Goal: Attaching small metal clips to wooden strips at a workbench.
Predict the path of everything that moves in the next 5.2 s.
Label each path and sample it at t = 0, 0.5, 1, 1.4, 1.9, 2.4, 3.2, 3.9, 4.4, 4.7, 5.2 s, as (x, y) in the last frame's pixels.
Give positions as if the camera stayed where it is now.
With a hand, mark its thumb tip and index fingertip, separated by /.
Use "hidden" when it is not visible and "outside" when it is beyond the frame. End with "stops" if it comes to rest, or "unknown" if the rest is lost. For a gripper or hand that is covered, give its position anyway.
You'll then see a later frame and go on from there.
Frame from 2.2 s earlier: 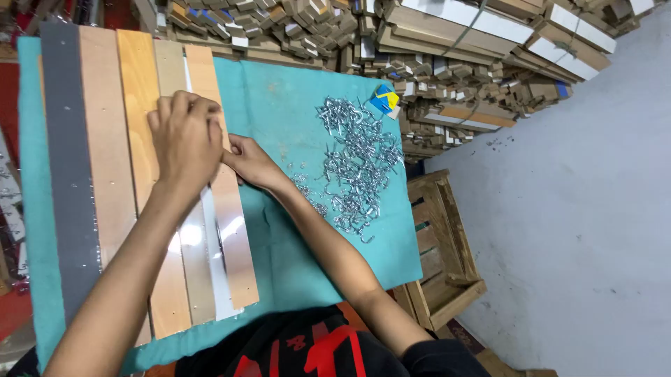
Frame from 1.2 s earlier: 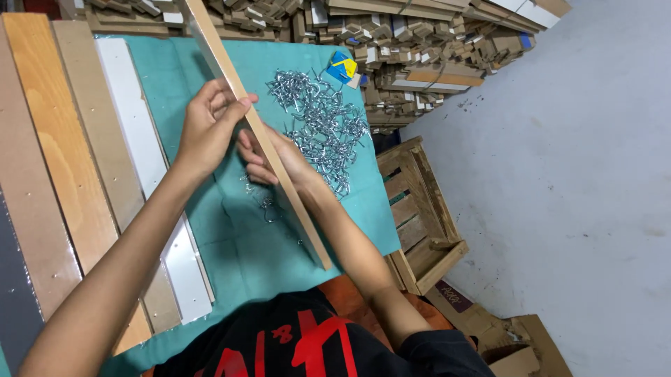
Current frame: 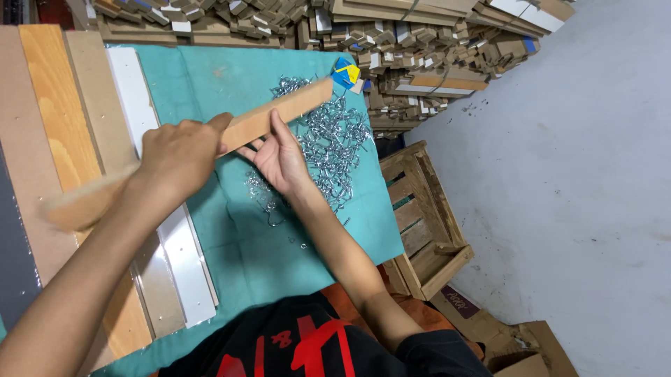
light peach wooden strip: (194, 150) (145, 152) (146, 158) (158, 155) (154, 157) (153, 160) (159, 162) (157, 162) (161, 162) (154, 167) (163, 158)
small metal screw hook: hidden hidden hidden hidden (285, 135) (279, 129) (277, 127) (276, 128) (277, 129) (282, 123) (291, 114)
left hand: (220, 145)/(230, 123) (191, 139)/(204, 114) (201, 135)/(201, 119) (216, 149)/(219, 133) (229, 151)/(217, 126) (226, 154)/(223, 122) (231, 151)/(226, 122) (233, 146)/(228, 125) (232, 140)/(232, 120) (236, 146)/(237, 125) (230, 132)/(228, 113)
right hand: (273, 113)/(262, 110) (249, 114)/(238, 116) (261, 135)/(258, 129) (284, 151)/(289, 138) (285, 142)/(287, 137) (281, 134)/(275, 126) (276, 127)/(273, 129) (292, 126)/(287, 127) (280, 131)/(288, 142) (281, 136)/(284, 142) (291, 122)/(296, 133)

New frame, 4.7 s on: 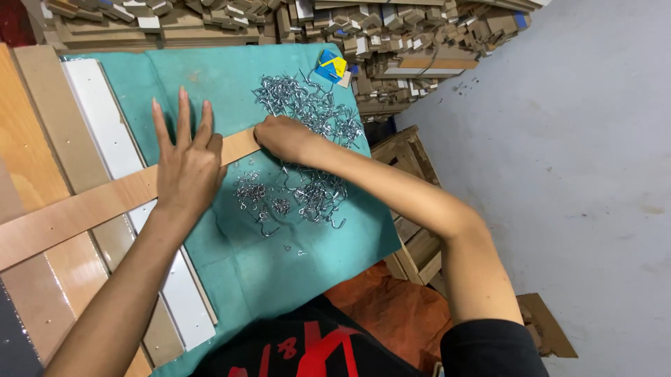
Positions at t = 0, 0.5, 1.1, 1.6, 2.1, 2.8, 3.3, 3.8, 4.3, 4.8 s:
light peach wooden strip: (131, 191) (139, 182) (154, 175) (141, 179) (138, 181) (142, 179) (149, 177) (146, 178) (146, 181) (143, 183)
small metal screw hook: (267, 132) (277, 125) (276, 145) stops
small metal screw hook: hidden hidden hidden (263, 148) (258, 147) (255, 136) (254, 139) (253, 138) (250, 140) (244, 140)
left hand: (219, 159)/(218, 137) (211, 146)/(207, 128) (214, 160)/(198, 136) (212, 159)/(198, 136) (213, 159)/(198, 140) (203, 137)/(201, 129) (195, 132)/(201, 135) (203, 136)/(205, 135) (203, 130)/(212, 117) (234, 157)/(210, 138)
right hand: (267, 142)/(270, 148) (277, 126)/(282, 138) (276, 157)/(289, 148) (263, 156)/(258, 149) (258, 150)/(259, 153) (258, 142)/(268, 152) (257, 145)/(271, 156) (257, 140)/(270, 154) (249, 137)/(258, 161) (265, 150)/(254, 154)

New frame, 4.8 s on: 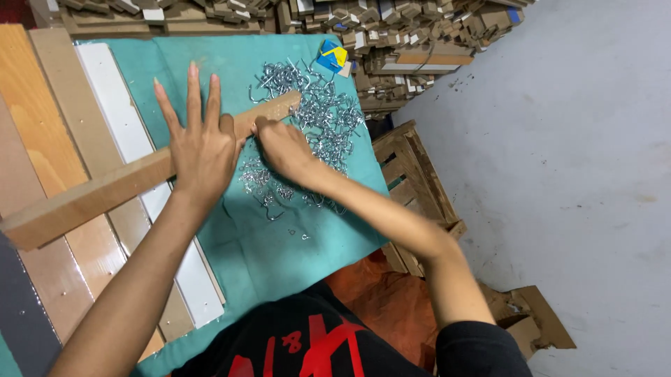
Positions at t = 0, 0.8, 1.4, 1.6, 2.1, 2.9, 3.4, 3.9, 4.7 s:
light peach wooden strip: (159, 165) (169, 177) (167, 174) (162, 169) (179, 169) (194, 144) stops
small metal screw hook: (254, 127) (265, 141) (260, 139) (257, 133) (270, 121) (283, 106) stops
left hand: (245, 142)/(222, 122) (217, 121)/(221, 133) (242, 142)/(220, 126) (239, 139)/(216, 123) (194, 134)/(197, 139) (196, 150)/(182, 137) (196, 154)/(182, 138) (205, 160)/(183, 138) (213, 158)/(180, 142)
right hand: (274, 137)/(262, 141) (267, 143)/(292, 119) (262, 147)/(267, 138) (253, 144)/(257, 139) (271, 127)/(272, 129) (267, 144)/(266, 139) (279, 143)/(279, 140) (268, 148)/(278, 148) (299, 115)/(295, 117)

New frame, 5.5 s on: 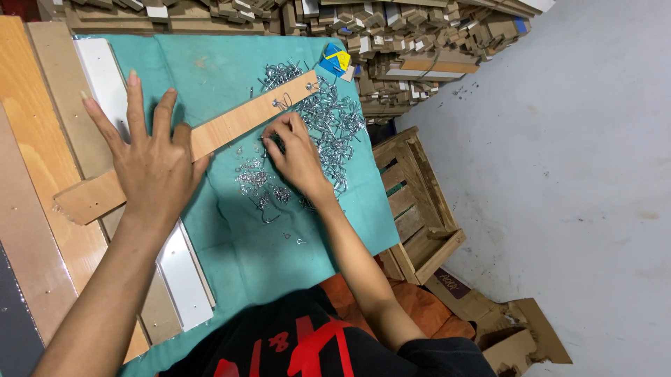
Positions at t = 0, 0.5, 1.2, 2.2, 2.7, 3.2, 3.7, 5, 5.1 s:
small metal screw hook: (264, 138) (250, 138) (243, 135) (236, 129) (238, 130) (236, 130) (237, 130) (237, 140) (242, 141)
left hand: (208, 152)/(179, 142) (206, 150)/(181, 142) (205, 153)/(181, 141) (197, 154)/(181, 150) (189, 145)/(181, 150) (205, 156)/(183, 150) (205, 155)/(190, 132) (191, 148)/(189, 133) (200, 152)/(195, 139)
right hand: (267, 140)/(267, 137) (256, 138)/(259, 109) (250, 143)/(249, 139) (261, 133)/(253, 128) (239, 127)/(248, 139) (237, 129)/(250, 146) (237, 131)/(248, 139) (233, 128)/(248, 146) (239, 129)/(251, 150)

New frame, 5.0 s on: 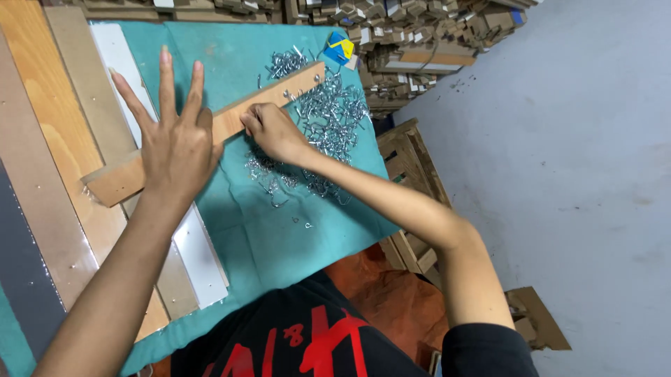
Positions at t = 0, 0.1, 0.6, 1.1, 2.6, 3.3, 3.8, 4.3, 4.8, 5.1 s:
light peach wooden strip: (210, 130) (215, 130) (236, 113) (240, 114) stops
small metal screw hook: (246, 125) (252, 125) (278, 97) (279, 105) (273, 104) stops
small metal screw hook: hidden hidden hidden hidden (261, 172) (241, 137) (229, 141) stops
left hand: (202, 133)/(200, 118) (211, 138)/(206, 124) (221, 142)/(190, 131) (215, 141)/(190, 136) (215, 150)/(187, 141) (216, 165)/(191, 149) stops
right hand: (241, 114)/(256, 132) (248, 115)/(259, 136) (265, 96)/(270, 117) (262, 101)/(266, 122) (267, 176)/(267, 173) (237, 146)/(246, 149) (237, 143)/(239, 148) stops

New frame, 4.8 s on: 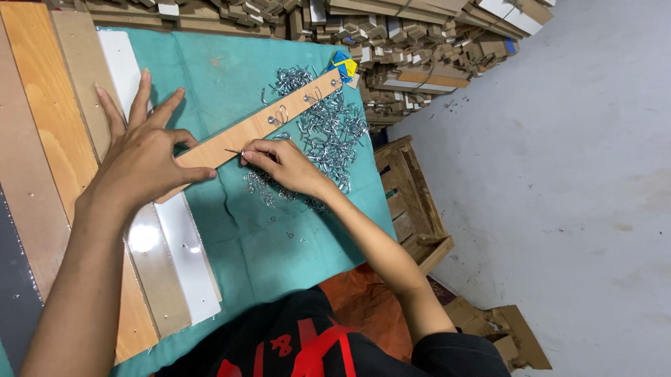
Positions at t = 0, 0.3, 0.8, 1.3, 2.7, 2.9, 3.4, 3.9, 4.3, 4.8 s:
left hand: (216, 177)/(195, 160) (217, 177)/(195, 159) (215, 177)/(194, 160) (217, 177)/(192, 166) (216, 150)/(199, 165) (217, 150)/(202, 165) (219, 151)/(201, 167) (218, 162)/(202, 168) (223, 165)/(207, 169) (215, 166)/(200, 164)
right hand: (244, 155)/(242, 166) (243, 154)/(243, 163) (242, 154)/(245, 163) (256, 153)/(245, 155) (246, 155)/(240, 156) (229, 145)/(237, 165) (234, 154)/(246, 166) (240, 167)/(239, 169) (227, 167)/(244, 172) (271, 164)/(279, 160)

